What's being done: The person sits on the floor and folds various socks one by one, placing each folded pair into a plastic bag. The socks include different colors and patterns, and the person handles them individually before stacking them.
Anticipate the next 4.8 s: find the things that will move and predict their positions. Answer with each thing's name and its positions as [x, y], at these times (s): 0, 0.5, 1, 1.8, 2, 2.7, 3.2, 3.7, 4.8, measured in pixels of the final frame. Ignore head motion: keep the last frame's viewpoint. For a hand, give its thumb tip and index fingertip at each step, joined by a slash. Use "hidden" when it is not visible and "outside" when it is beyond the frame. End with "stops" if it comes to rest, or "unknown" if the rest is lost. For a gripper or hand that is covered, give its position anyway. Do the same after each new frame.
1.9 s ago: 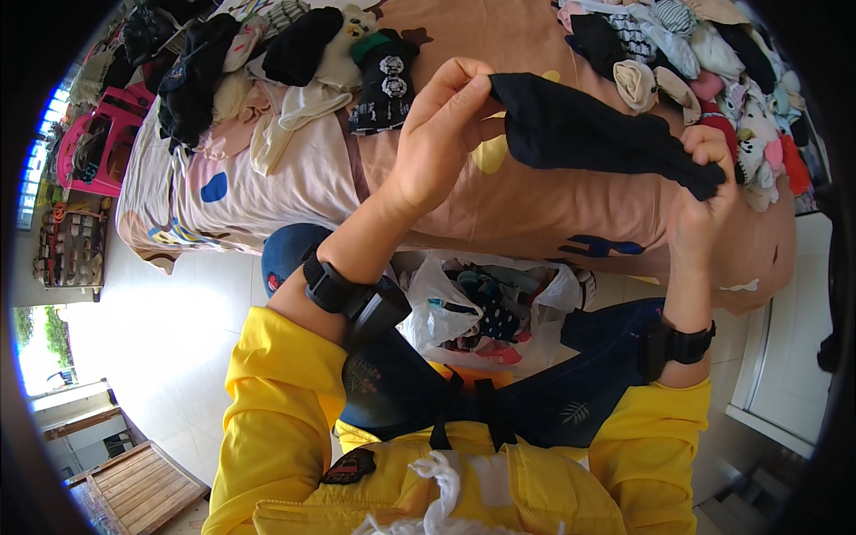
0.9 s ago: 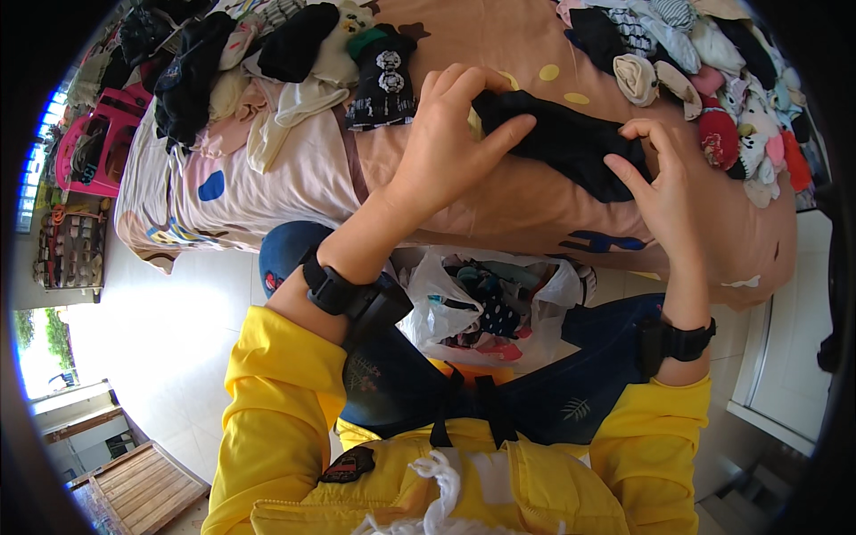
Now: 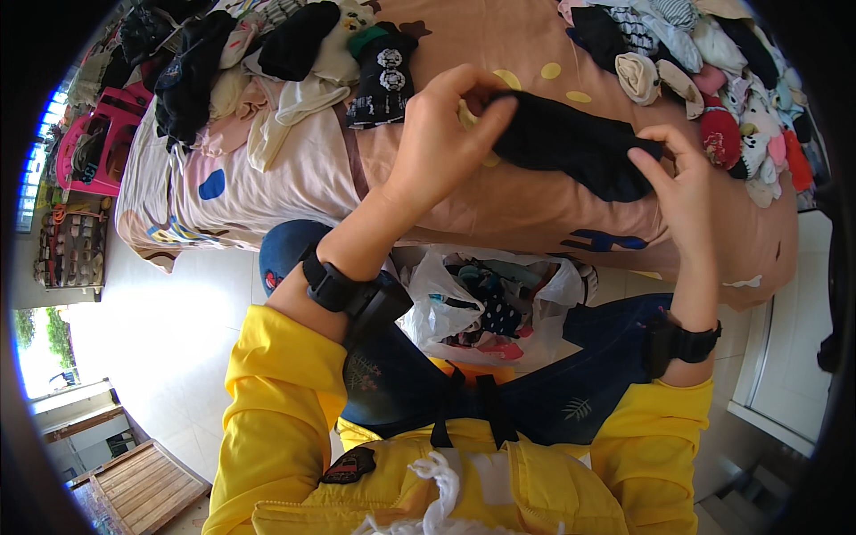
black sock: [572, 142] [638, 229] [567, 130] [563, 132] [563, 135] [567, 139] [518, 47] [508, 110] [479, 322]
black sock: hidden [564, 143] [564, 143] [564, 143] [565, 145] [564, 145] [507, 53] [494, 116] [478, 325]
left hand: [514, 98]/[504, 86] [544, 330]/[548, 306] [495, 85]/[490, 74] [488, 74]/[476, 67] [503, 104]/[485, 77] [506, 122]/[494, 77] [428, 62]/[419, 24] [466, 172]/[486, 149] [462, 331]/[484, 327]
right hand: [636, 149]/[638, 136] [694, 136]/[701, 121] [648, 148]/[644, 121] [646, 128]/[644, 120] [621, 152]/[623, 108] [621, 171]/[620, 133] [597, 63]/[598, 40] [538, 86]/[508, 75] [561, 122]/[559, 112]

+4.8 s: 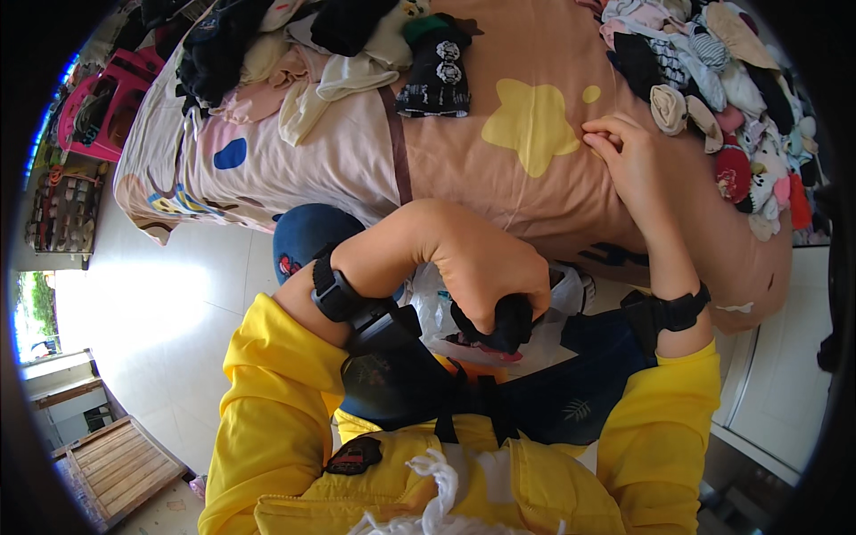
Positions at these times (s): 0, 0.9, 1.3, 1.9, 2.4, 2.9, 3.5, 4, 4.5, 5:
black sock: [506, 322] [494, 324] [597, 175] [561, 340] [543, 274] [575, 287] [546, 79] [556, 278] [616, 271] [597, 183]
black sock: [506, 325] [494, 326] [597, 180] [561, 343] [543, 277] [575, 292] [552, 83] [556, 283] [616, 276] [598, 192]
left hand: [489, 330]/[509, 327] [484, 331]/[508, 324] [566, 179]/[578, 147] [490, 361]/[506, 355] [507, 342]/[510, 328] [544, 256]/[560, 243] [555, 140]/[532, 114] [507, 357]/[514, 338] [551, 348]/[566, 326] [533, 126]/[533, 114]
right hand: [592, 139]/[592, 129] [531, 292]/[520, 271] [613, 204]/[609, 179] [585, 338]/[559, 322] [550, 241]/[538, 245] [626, 318]/[619, 288] [568, 38]/[553, 26] [564, 243]/[542, 254] [644, 231]/[645, 219] [658, 197]/[645, 176]

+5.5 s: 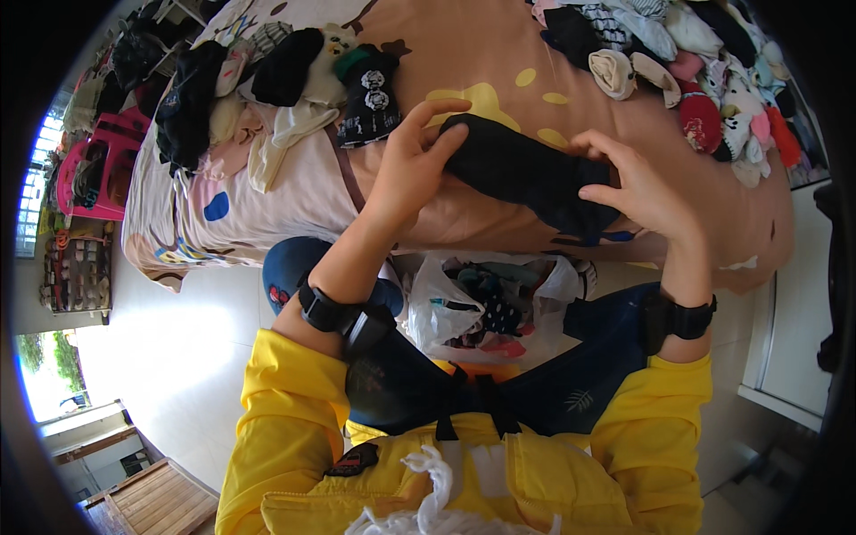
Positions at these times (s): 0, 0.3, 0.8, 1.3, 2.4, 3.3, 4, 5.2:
black sock: [524, 171] [522, 153] [532, 124] [527, 131] [499, 308] [487, 307] [483, 295] hidden
black sock: [524, 177] [521, 159] [531, 131] [527, 141] [498, 311] [487, 309] [483, 298] hidden
cream sock bundle: [611, 74] [611, 74] [611, 74] [611, 74] [611, 74] [611, 74] [611, 74] [528, 149]
left hand: [463, 126]/[470, 109] [443, 114]/[444, 87] [436, 108]/[432, 90] [477, 151]/[455, 99] [431, 351]/[452, 327] [442, 352]/[429, 335] [447, 328]/[438, 319] [506, 137]/[510, 109]
right hand: [586, 194]/[576, 153] [594, 190]/[590, 158] [619, 127]/[616, 111] [596, 184]/[596, 153] [527, 289]/[529, 271] [513, 316]/[497, 298] [489, 303]/[489, 290] [583, 112]/[575, 110]

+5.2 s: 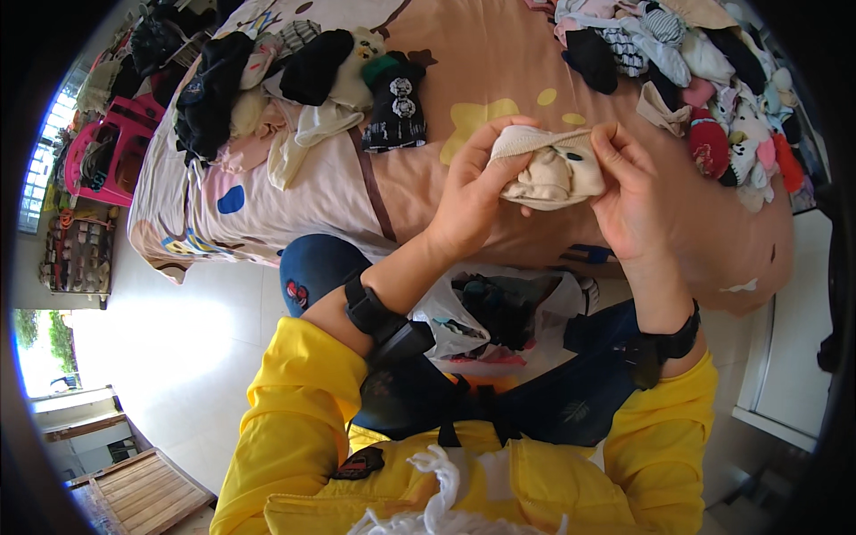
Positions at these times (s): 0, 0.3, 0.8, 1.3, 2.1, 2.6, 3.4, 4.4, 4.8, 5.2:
cream sock bundle: [548, 167] [548, 182] [539, 186] [501, 146] [523, 167] outside [364, 30] stops
light blue sock: [666, 60] [666, 60] [666, 60] [666, 60] [666, 60] [666, 60] [666, 60] [562, 107] [555, 112] [553, 126]
light blue sock: [666, 60] [666, 60] [666, 60] [666, 60] [666, 60] [666, 60] [666, 60] [562, 107] [555, 112] [553, 126]
left hand: [528, 154]/[533, 127] [499, 133]/[550, 152] [559, 185]/[538, 142] [498, 141]/[486, 133] [521, 158]/[498, 145] [341, 7]/outside [590, 177]/[585, 134] [539, 125]/[553, 101] [546, 149]/[549, 120] [542, 150]/[542, 128]
right hand: [602, 135]/[595, 132] [598, 125]/[588, 125] [564, 183]/[568, 183] [530, 182]/[519, 165] [497, 233]/[504, 237] [483, 237]/[485, 234] [575, 142]/[583, 138] [538, 152]/[543, 138] [534, 150]/[537, 130] [548, 145]/[543, 133]

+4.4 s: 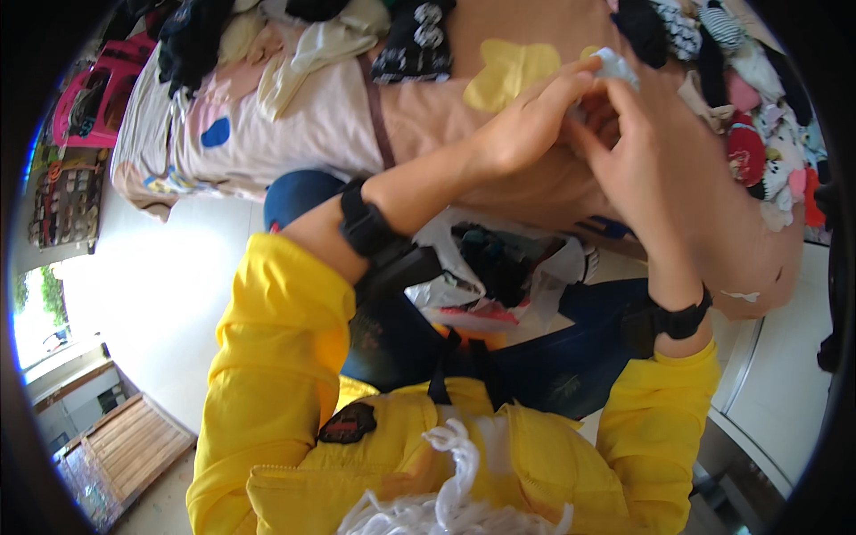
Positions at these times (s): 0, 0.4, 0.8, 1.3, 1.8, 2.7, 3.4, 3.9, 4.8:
light blue sock: [613, 70] [600, 73] [595, 86] [594, 90] [602, 123] [575, 152] [563, 102] [539, 96] [532, 94]
light blue sock: [613, 70] [600, 73] [595, 87] [595, 91] [603, 124] [584, 156] [688, 130] [676, 129] [528, 177]
left hand: [584, 82]/[599, 61] [583, 109]/[590, 79] [578, 108]/[581, 85] [563, 91]/[569, 83] [577, 116]/[577, 89] [562, 107]/[590, 118] [548, 94]/[547, 88] [511, 70]/[474, 18] [451, 152]/[462, 133]
right hand: [576, 111]/[583, 97] [568, 107]/[575, 87] [585, 104]/[581, 91] [633, 102]/[620, 89] [638, 103]/[623, 85] [611, 103]/[597, 98] [733, 136]/[728, 120] [715, 126]/[697, 96] [628, 191]/[639, 194]

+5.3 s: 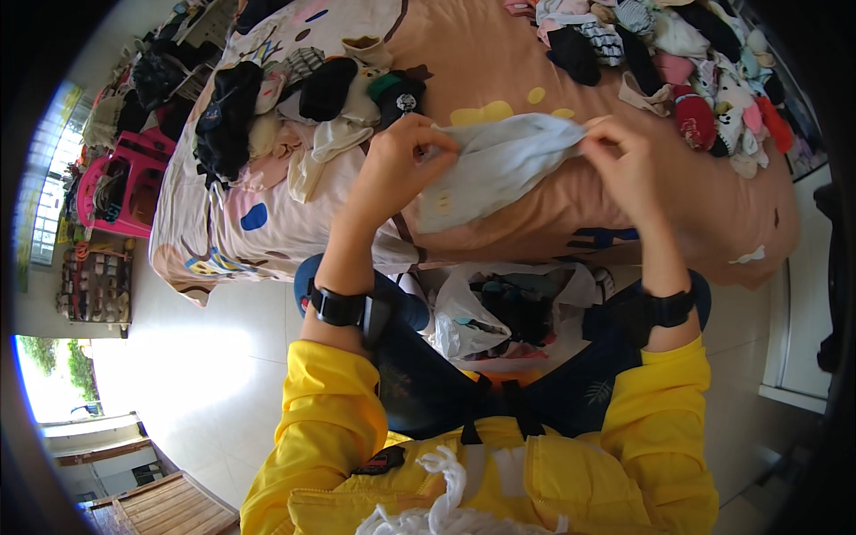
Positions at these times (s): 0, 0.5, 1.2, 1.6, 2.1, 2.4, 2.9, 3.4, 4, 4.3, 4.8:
light blue sock: [502, 136] [546, 131] stops
light blue sock: [495, 177] [563, 198] [573, 196] [546, 148] [553, 129] [548, 125] [538, 114] [527, 113] [540, 127] [534, 206] [546, 133]
left hand: [453, 158]/[454, 144] [478, 131]/[474, 118] [539, 223]/[526, 204] [485, 146]/[479, 120] [469, 137]/[471, 111] [460, 148]/[485, 146] [440, 141]/[437, 130] [438, 140]/[414, 133] [453, 121]/[444, 123] [477, 151]/[479, 162] [488, 130]/[482, 132]
right hand: [584, 142]/[585, 141] [638, 120]/[638, 115] [607, 157]/[605, 144] [652, 123]/[638, 123] [680, 113]/[660, 125] [684, 124]/[663, 139] [650, 129]/[660, 110] [648, 140]/[639, 129] [644, 121]/[642, 116] [623, 177]/[625, 180] [605, 129]/[608, 124]

